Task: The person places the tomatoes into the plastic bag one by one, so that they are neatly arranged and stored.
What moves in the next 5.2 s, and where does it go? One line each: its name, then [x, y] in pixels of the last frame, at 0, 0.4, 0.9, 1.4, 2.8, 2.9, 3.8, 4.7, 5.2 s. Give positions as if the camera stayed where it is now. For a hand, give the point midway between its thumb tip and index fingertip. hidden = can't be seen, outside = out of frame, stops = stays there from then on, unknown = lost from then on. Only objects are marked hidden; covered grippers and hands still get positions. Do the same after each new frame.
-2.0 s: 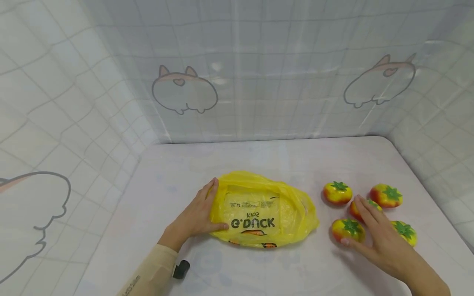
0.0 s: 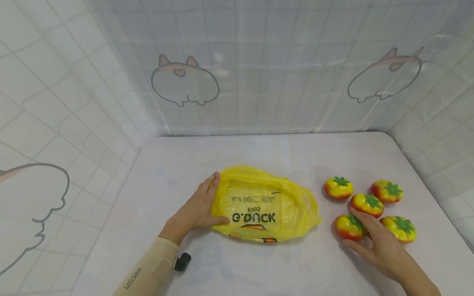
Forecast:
yellow-red tomato: [350, 228] [341, 219] [330, 202] [301, 188] [242, 188] [239, 188] [238, 193] stops
right hand: [339, 228] [333, 222] [323, 203] [295, 188] [234, 189] [232, 190] [230, 193] [247, 184] [271, 185]

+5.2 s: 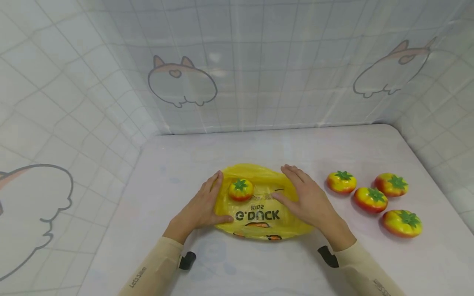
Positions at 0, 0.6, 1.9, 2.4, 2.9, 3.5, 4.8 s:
yellow-red tomato: [402, 224] [402, 224] [402, 224] [399, 222] [400, 222] [399, 222] [334, 193]
right hand: [272, 183] [312, 183] [396, 210] [393, 213] [395, 214] [396, 217] [324, 191]

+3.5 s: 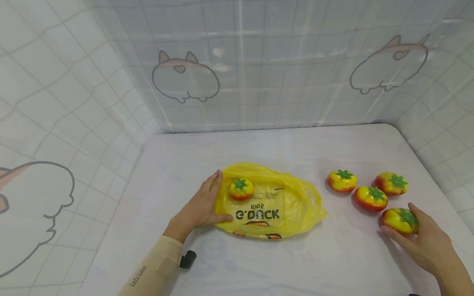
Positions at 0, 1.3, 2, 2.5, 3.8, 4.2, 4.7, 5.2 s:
yellow-red tomato: [399, 221] [334, 191] [280, 192] [252, 204] [245, 213] stops
right hand: [396, 216] [325, 189] [271, 191] [242, 204] [236, 210] [262, 200] [296, 194] [327, 195]

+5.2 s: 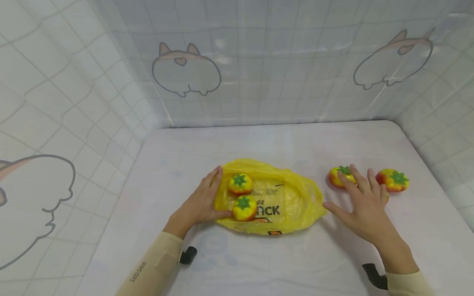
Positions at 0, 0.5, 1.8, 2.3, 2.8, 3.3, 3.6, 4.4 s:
yellow-red tomato: [373, 194] [373, 194] [372, 194] [367, 194] [362, 197] [349, 199] [338, 191] [291, 187]
right hand: [328, 191] [363, 201] [368, 195] [363, 196] [359, 199] [346, 202] [335, 196] [288, 192]

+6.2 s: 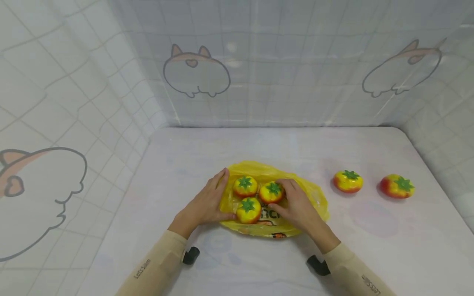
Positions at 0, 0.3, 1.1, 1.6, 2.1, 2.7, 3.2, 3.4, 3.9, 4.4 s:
right hand: [266, 195] [267, 195] [324, 176] [336, 180] [347, 183] [353, 183] [354, 179] [352, 178] [347, 177] [347, 178]

